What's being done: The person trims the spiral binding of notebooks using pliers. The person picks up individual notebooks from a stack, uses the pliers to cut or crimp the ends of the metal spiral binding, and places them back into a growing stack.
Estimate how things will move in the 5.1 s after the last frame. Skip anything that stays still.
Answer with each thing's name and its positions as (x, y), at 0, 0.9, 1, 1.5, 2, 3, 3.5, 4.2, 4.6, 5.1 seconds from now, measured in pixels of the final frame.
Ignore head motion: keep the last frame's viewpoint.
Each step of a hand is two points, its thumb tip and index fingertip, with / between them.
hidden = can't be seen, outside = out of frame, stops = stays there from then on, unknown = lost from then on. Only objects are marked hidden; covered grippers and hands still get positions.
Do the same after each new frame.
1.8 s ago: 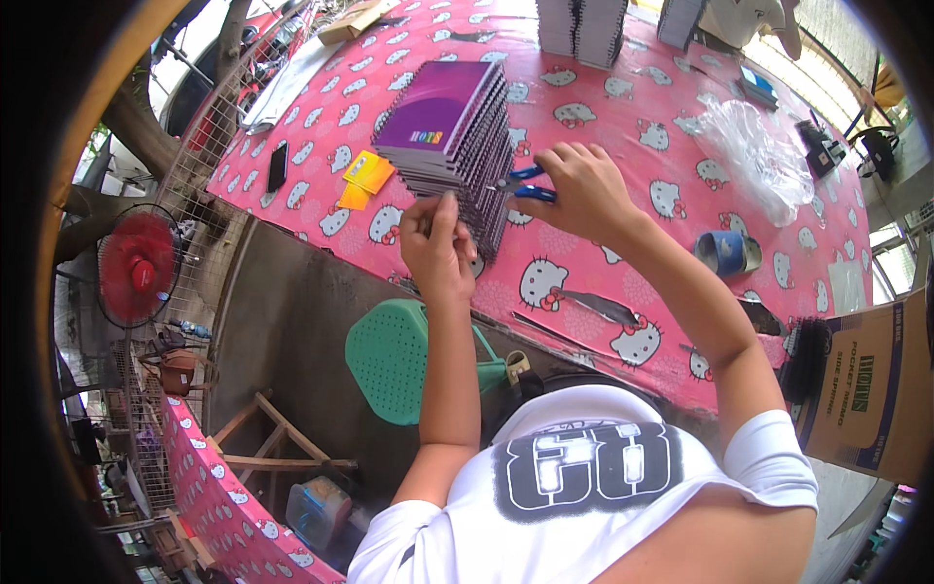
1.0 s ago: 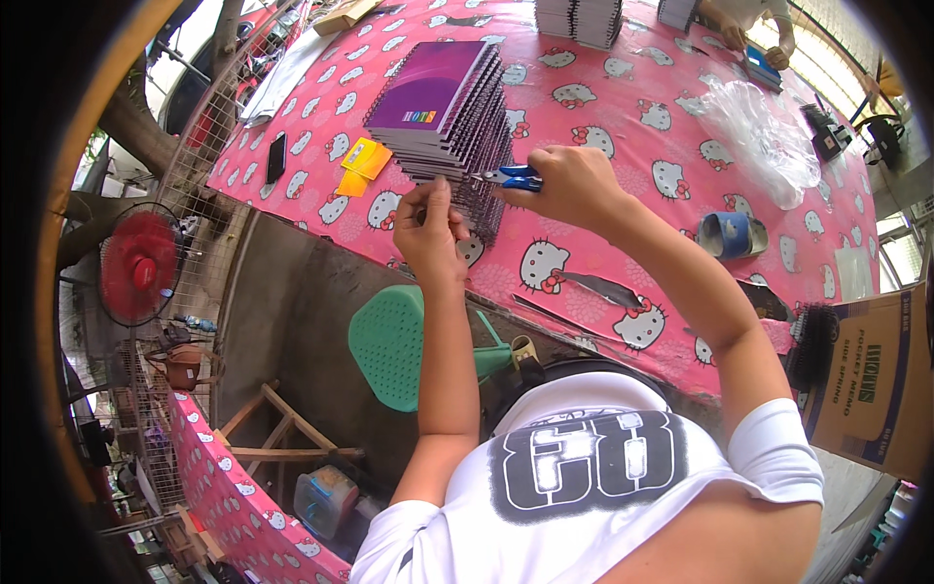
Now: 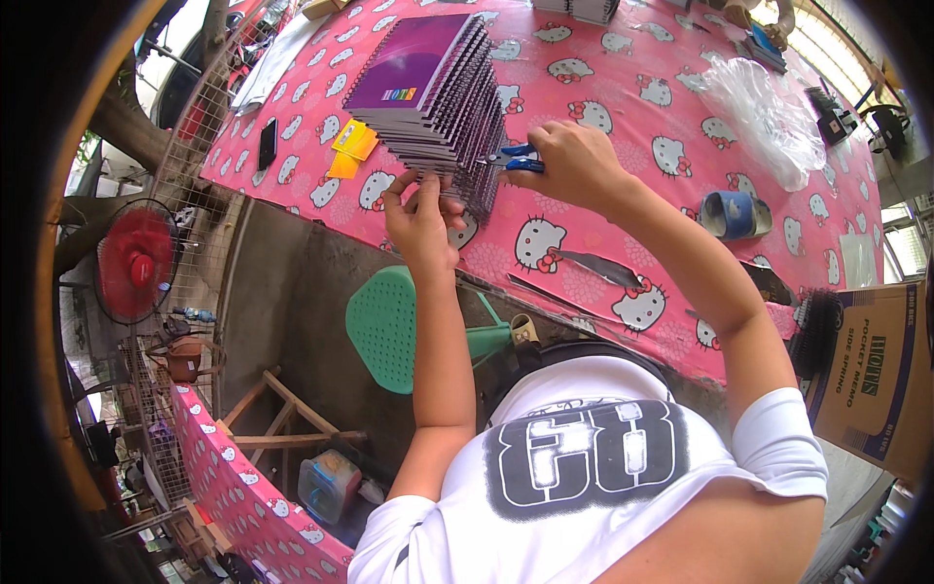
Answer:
blue-handled cutting pliers: (514, 158) (514, 168) (507, 167) (507, 176) (516, 185) (508, 180) (507, 186) (509, 192) stops
bunch of black spiral binding clippings: hidden (434, 198) (438, 196) (441, 197) (442, 204) (443, 203) (447, 207) (448, 210) stops
left hand: (439, 171)/(422, 174) (457, 179)/(436, 178) (464, 178)/(441, 176) (468, 181)/(443, 178) (471, 191)/(442, 185) (470, 189)/(445, 188) (472, 194)/(447, 191) (475, 202)/(450, 198) stops
right hand: (499, 177)/(539, 153) (506, 182)/(536, 155) (500, 180)/(531, 155) (504, 191)/(533, 170) (512, 203)/(542, 184) (500, 191)/(532, 170) (502, 199)/(526, 171) (504, 208)/(534, 191) (509, 205)/(531, 176) (505, 205)/(533, 184)

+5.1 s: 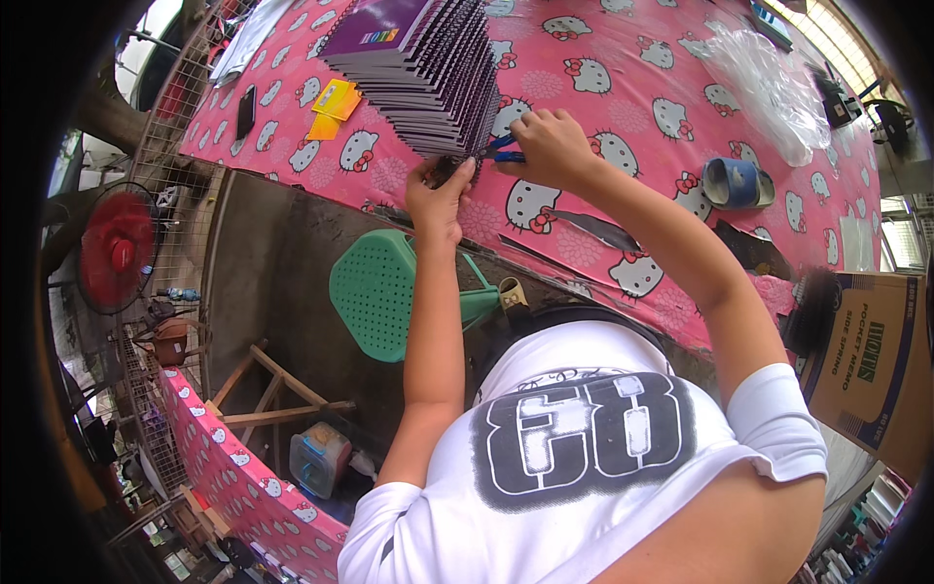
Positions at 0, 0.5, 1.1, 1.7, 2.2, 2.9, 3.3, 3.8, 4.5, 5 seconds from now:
blue-handled cutting pliers: (502, 149) (503, 152) (512, 152) (513, 152) (513, 155) (503, 162) (504, 162) (506, 162) (644, 196) (614, 218)
bunch of black spiral binding clippings: (441, 172) (444, 176) (439, 179) (443, 179) (448, 183) (458, 182) (458, 182) (465, 181) (648, 148) (799, 74)
left hand: (466, 163)/(442, 160) (471, 167)/(448, 163) (463, 170)/(445, 168) (469, 170)/(452, 169) (472, 173)/(457, 174) (478, 174)/(457, 168) (473, 178)/(460, 169) (477, 181)/(464, 168) (657, 124)/(657, 126) (811, 90)/(800, 84)
right hand: (496, 162)/(526, 141) (501, 170)/(527, 143) (504, 169)/(536, 151) (506, 160)/(532, 137) (509, 164)/(533, 139) (508, 177)/(529, 154) (511, 177)/(531, 154) (516, 177)/(536, 160) (659, 174)/(623, 198) (625, 176)/(590, 200)

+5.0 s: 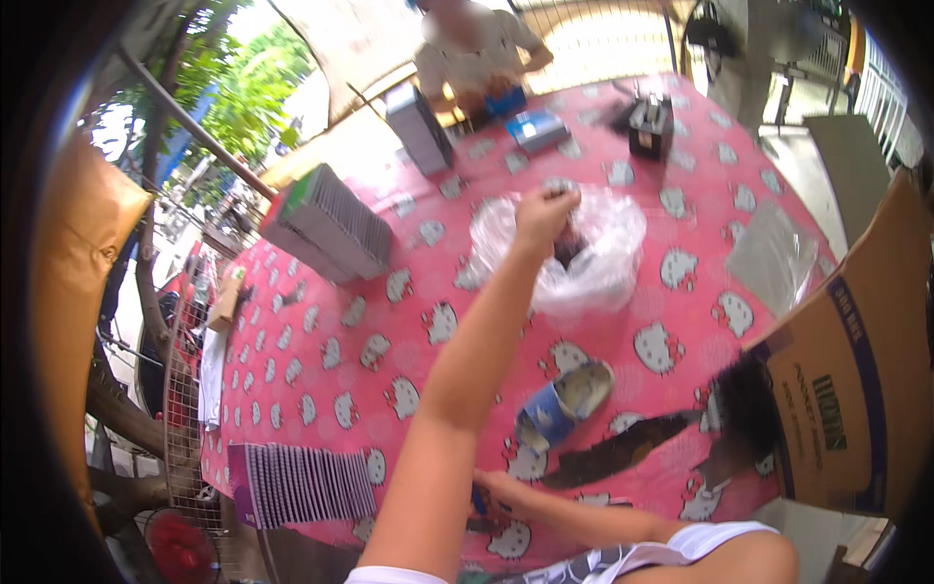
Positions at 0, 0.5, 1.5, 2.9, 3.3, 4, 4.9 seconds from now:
blue-handled cutting pliers: (479, 499) (487, 472) (309, 507) (306, 509) (311, 519) (312, 509) (316, 507)
left hand: (577, 200)/(569, 198) (511, 383)/(515, 374) (277, 447)/(260, 415) (280, 460)/(260, 424) (289, 466)/(264, 423) (286, 471)/(265, 425) (281, 478)/(266, 432)
right hand: (466, 467)/(457, 494) (482, 449)/(469, 476) (319, 520)/(300, 494) (317, 520)/(298, 496) (297, 510)/(321, 517) (323, 518)/(304, 495) (322, 518)/(311, 496)

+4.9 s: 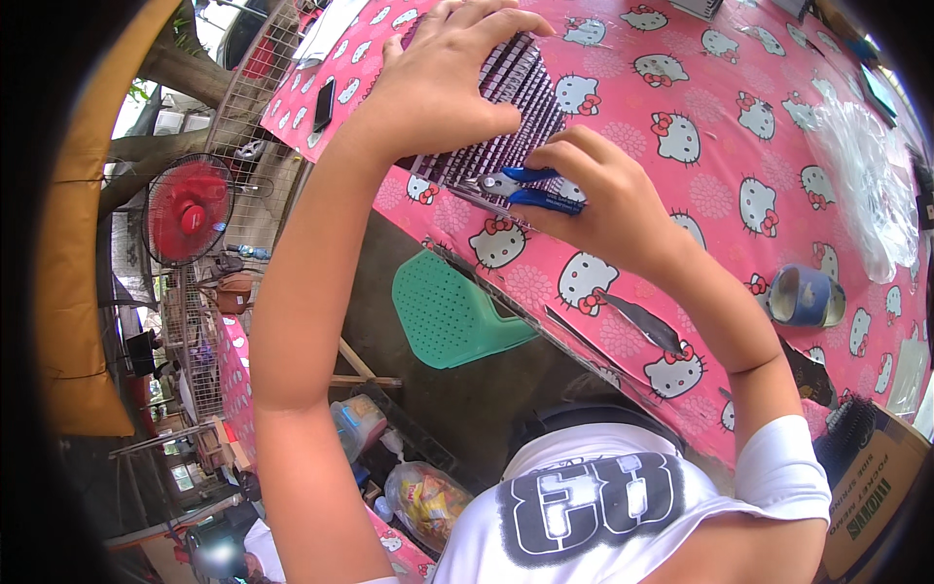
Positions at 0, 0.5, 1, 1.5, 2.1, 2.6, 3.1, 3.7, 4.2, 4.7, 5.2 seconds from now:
blue-handled cutting pliers: (525, 188) (537, 193) (532, 201) (555, 187) (538, 201) (540, 193) (541, 195) (547, 201) (535, 203) (551, 217) (543, 203)
left hand: (499, 109)/(538, 27) (496, 115)/(543, 19) (496, 110)/(539, 26) (430, 163)/(510, 141) (442, 164)/(498, 150) (442, 163)/(492, 149) (467, 155)/(508, 148) (476, 175)/(511, 145) (496, 179)/(539, 148) (462, 160)/(528, 149) (457, 163)/(520, 149)
right hand: (522, 212)/(532, 167) (538, 226)/(543, 167) (524, 192)/(535, 187) (561, 211)/(559, 170) (530, 186)/(541, 194) (529, 210)/(537, 182) (540, 217)/(551, 175) (542, 228)/(555, 180) (534, 215)/(551, 198) (535, 213)/(542, 202) (541, 222)/(553, 186)

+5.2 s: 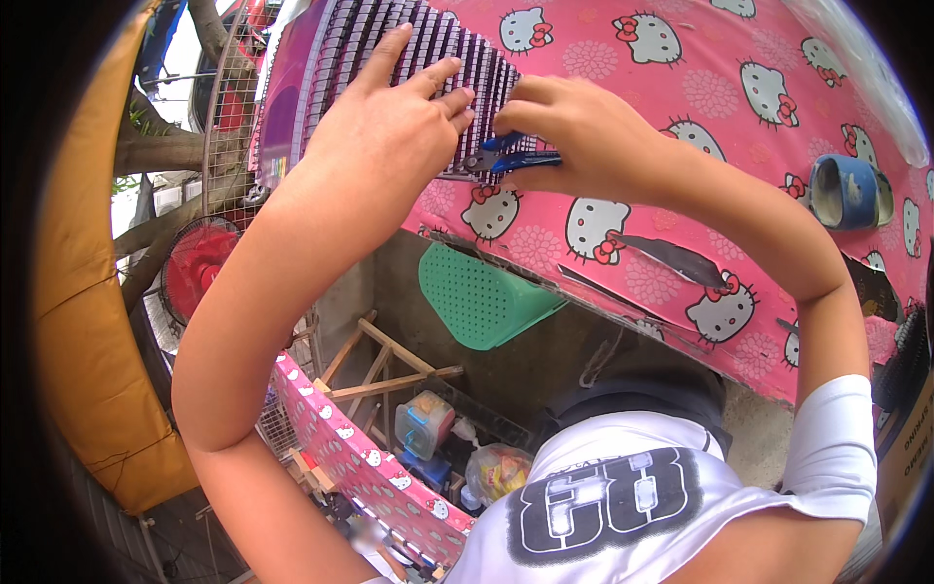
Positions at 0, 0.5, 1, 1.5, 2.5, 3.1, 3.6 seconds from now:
blue-handled cutting pliers: (506, 155) (523, 159) (535, 159) (518, 170) (530, 168) (548, 172) (527, 179)
left hand: (394, 147)/(460, 106) (419, 142)/(478, 110) (428, 148)/(484, 112) (436, 153)/(494, 115) (433, 160)/(484, 127) (453, 160)/(505, 127) (468, 161)/(521, 130)
right hand: (510, 177)/(512, 132) (534, 183)/(519, 133) (534, 181)/(532, 132) (526, 184)/(546, 163) (539, 186)/(532, 142) (553, 194)/(550, 154) (536, 190)/(550, 168)

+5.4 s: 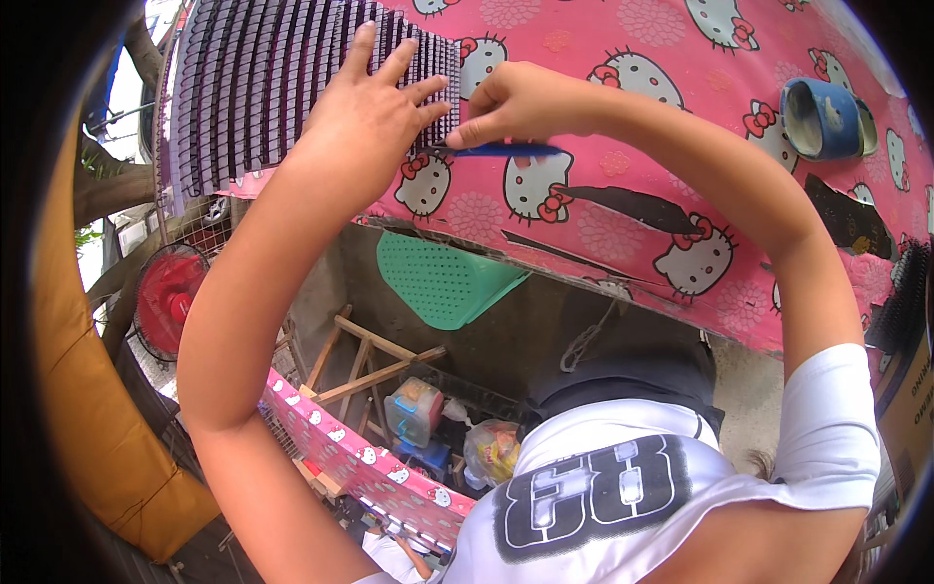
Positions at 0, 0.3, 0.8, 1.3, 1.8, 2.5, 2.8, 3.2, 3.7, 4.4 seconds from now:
blue-handled cutting pliers: (489, 149) (473, 129) (470, 134) (477, 130) (483, 124) (479, 129) (481, 130) (479, 133) (491, 141) (537, 110)
left hand: (380, 126)/(430, 100) (368, 124)/(425, 104) (370, 124)/(427, 100) (385, 130)/(432, 105) (392, 130)/(443, 106) (387, 130)/(437, 108) (393, 129)/(444, 107) (394, 128)/(441, 109) (399, 139)/(443, 109) (440, 164)/(489, 95)
right hand: (454, 147)/(483, 136) (481, 150)/(475, 106) (475, 151)/(479, 113) (483, 153)/(480, 107) (489, 144)/(492, 106) (484, 145)/(476, 111) (487, 146)/(487, 114) (494, 146)/(475, 108) (471, 139)/(506, 138) (558, 138)/(573, 114)

